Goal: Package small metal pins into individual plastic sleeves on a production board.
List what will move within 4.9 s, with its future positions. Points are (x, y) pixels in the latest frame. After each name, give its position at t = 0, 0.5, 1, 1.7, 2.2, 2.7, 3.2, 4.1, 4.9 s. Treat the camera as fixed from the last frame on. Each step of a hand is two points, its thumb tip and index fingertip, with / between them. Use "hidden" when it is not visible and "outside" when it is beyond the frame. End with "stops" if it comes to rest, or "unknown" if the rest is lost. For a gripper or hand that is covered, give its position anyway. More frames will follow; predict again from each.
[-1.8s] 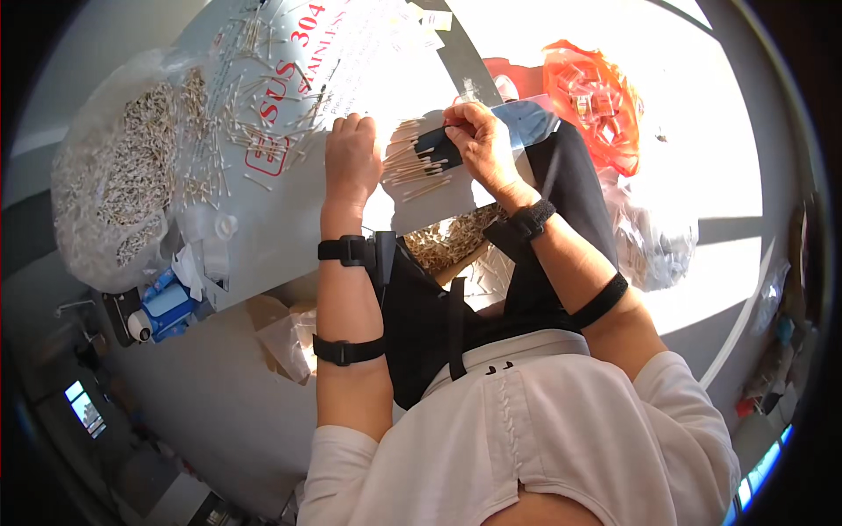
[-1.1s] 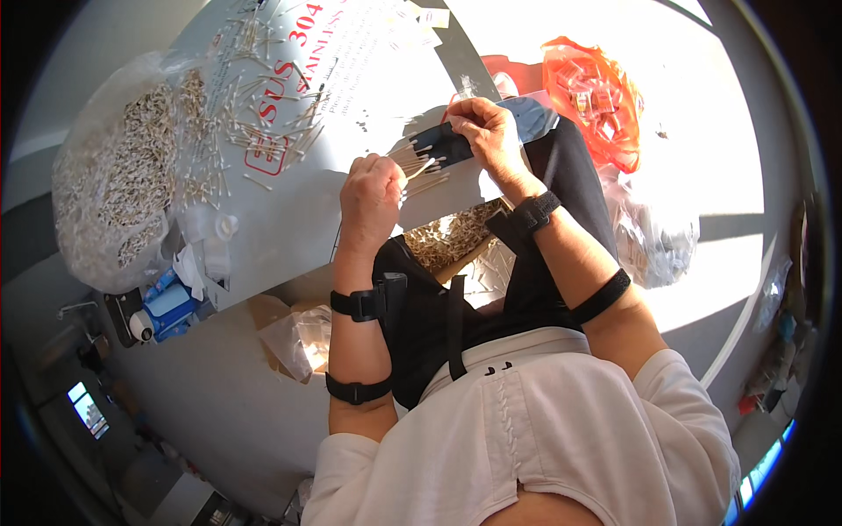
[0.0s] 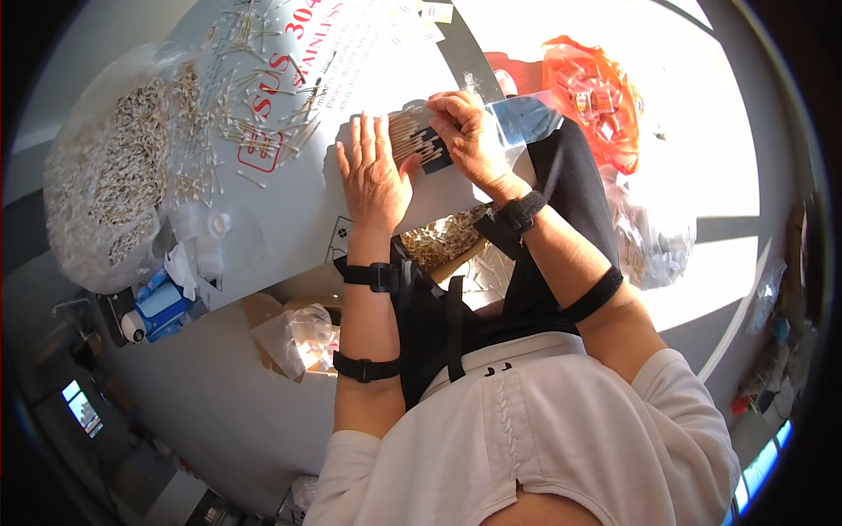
large bunch of wooden cotton swabs: (409, 139) (406, 145) (401, 141) (408, 144) (404, 146) (401, 152) (410, 144) (409, 146) (417, 154)
left hand: (412, 158)/(381, 117) (403, 151)/(377, 115) (372, 141)/(328, 118) (375, 120)/(372, 102) (374, 117)/(371, 113) (374, 129)/(372, 124) (374, 126)/(378, 107) (386, 149)/(355, 119) (449, 193)/(419, 140)
right hand: (433, 119)/(429, 106) (411, 115)/(411, 112) (411, 97)/(403, 86) (420, 103)/(413, 91) (412, 108)/(412, 106) (409, 122)/(410, 112) (431, 98)/(419, 81) (451, 106)/(438, 90) (449, 157)/(440, 148)

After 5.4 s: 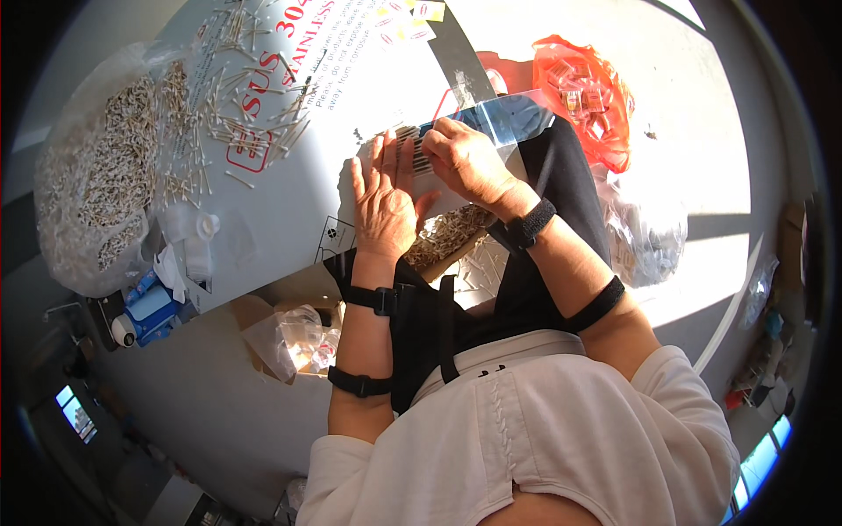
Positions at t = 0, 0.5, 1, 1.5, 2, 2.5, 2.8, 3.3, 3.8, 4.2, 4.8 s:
left hand: (437, 191)/(406, 140) (438, 190)/(403, 140) (352, 138)/(318, 120) (412, 140)/(369, 103) (360, 127)/(329, 102) (338, 142)/(327, 115) (345, 144)/(322, 121) (417, 174)/(366, 133) (435, 182)/(387, 139) stops
right hand: (435, 156)/(432, 151) (435, 146)/(433, 148) (432, 109)/(429, 85) (432, 100)/(419, 83) (418, 93)/(409, 76) (426, 124)/(421, 99) (430, 112)/(424, 92) (470, 140)/(463, 130) (445, 163)/(439, 156) (442, 163)/(438, 157) (438, 161)/(435, 149)

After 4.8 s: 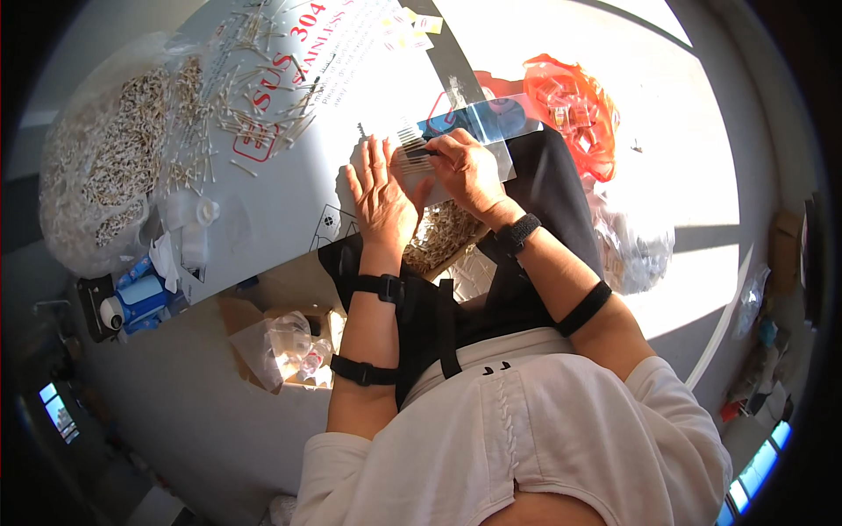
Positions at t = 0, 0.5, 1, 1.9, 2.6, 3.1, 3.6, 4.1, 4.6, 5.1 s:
large bunch of wooden cotton swabs: (404, 151) (404, 151) (404, 152) (404, 151) (405, 156) (406, 155) (403, 153) (405, 149) (408, 146) (432, 134)
small bunch of wooden cotton swabs: hidden hidden hidden hidden (378, 113) (381, 96) stops
right hand: (432, 159)/(429, 148) (430, 152)/(427, 142) (427, 147)/(426, 140) (426, 145)/(422, 127) (396, 111)/(393, 106) (419, 127)/(406, 100) (423, 164)/(402, 135) (426, 202)/(414, 142) (481, 131)/(488, 113) (451, 129)/(457, 132)

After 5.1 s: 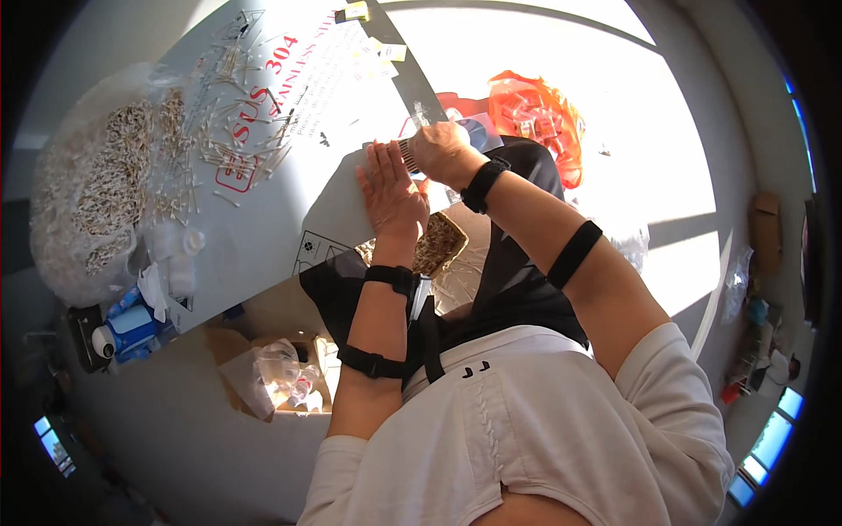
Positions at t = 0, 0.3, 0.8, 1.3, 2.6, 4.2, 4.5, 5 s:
large bunch of wooden cotton swabs: (401, 158) (410, 151) (424, 150) (428, 151) (446, 143) (440, 145) (438, 144) (448, 147)
small yellow and white label: hidden hidden hidden hidden hidden (425, 156) (425, 155) (447, 143)
left hand: (425, 181)/(387, 142) (434, 176)/(392, 140) (452, 178)/(406, 142) (456, 180)/(416, 141) (423, 131)/(392, 114) (401, 157)/(399, 149) (402, 154)/(393, 142) (425, 142)/(420, 128)
right hand: (419, 152)/(426, 155) (433, 141)/(437, 139) (442, 144)/(448, 144) (444, 143)/(449, 145) (457, 127)/(454, 133) (450, 130)/(449, 133) stops

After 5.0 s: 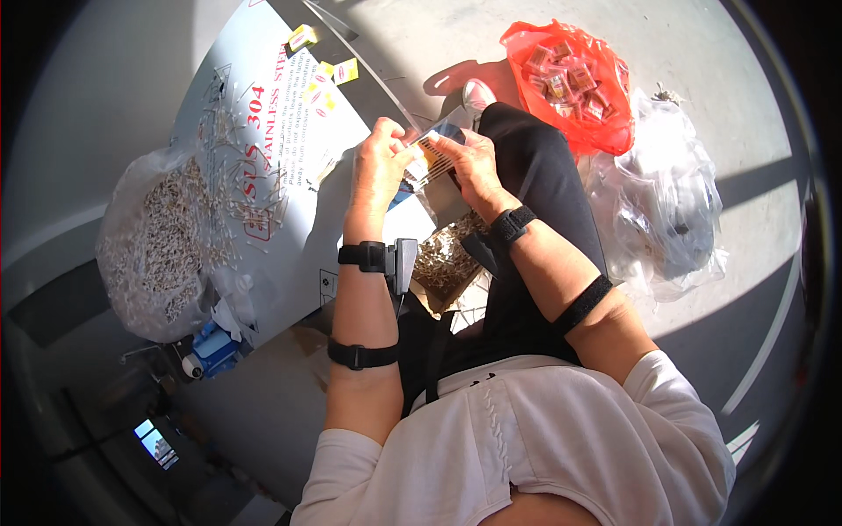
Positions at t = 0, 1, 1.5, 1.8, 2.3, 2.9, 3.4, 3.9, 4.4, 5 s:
large bunch of wooden cotton swabs: (432, 158) (415, 163) stops
small bunch of wooden cotton swabs: (326, 168) (319, 170) (343, 176) (356, 187) (349, 206) stops
clear plastic sleeve: (445, 139) (431, 151) stops
left hand: (415, 152)/(402, 140) (327, 176)/(296, 154) (369, 171)/(326, 152) (387, 192)/(341, 175) (316, 217)/(295, 210) (302, 201)/(292, 199) (309, 188)/(304, 189) (293, 172)/(286, 165) (309, 173)/(306, 176) (316, 192)/(323, 182)
right hand: (432, 136)/(431, 137) (438, 132)/(442, 108) (382, 180)/(374, 171) (387, 176)/(373, 167) (382, 189)/(369, 173) unknown

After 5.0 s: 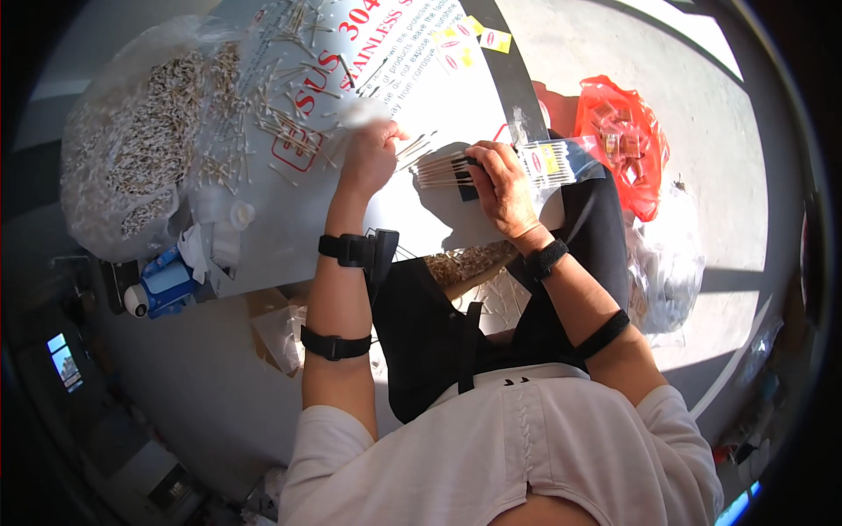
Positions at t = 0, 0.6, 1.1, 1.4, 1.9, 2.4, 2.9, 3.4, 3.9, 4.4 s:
small bunch of wooden cotton swabs: (443, 171) (443, 171) (443, 171) (443, 171) (442, 161) (452, 175) (458, 178) (462, 178) stops
left hand: (387, 139)/(400, 132) (359, 105)/(352, 99) (393, 117)/(390, 122) (398, 114)/(396, 118) (402, 140)/(406, 120) (417, 154)/(416, 131) (425, 153)/(426, 130) (441, 168)/(437, 153) (445, 156)/(431, 136) (474, 183)/(451, 141)
right hand: (473, 168)/(471, 152) (475, 170)/(472, 153) (475, 170)/(472, 153) (472, 168)/(468, 153) (475, 129)/(468, 105) (483, 144)/(474, 121) (483, 130)/(474, 110) (492, 143)/(480, 124) (488, 148)/(481, 126) (498, 146)/(484, 125)

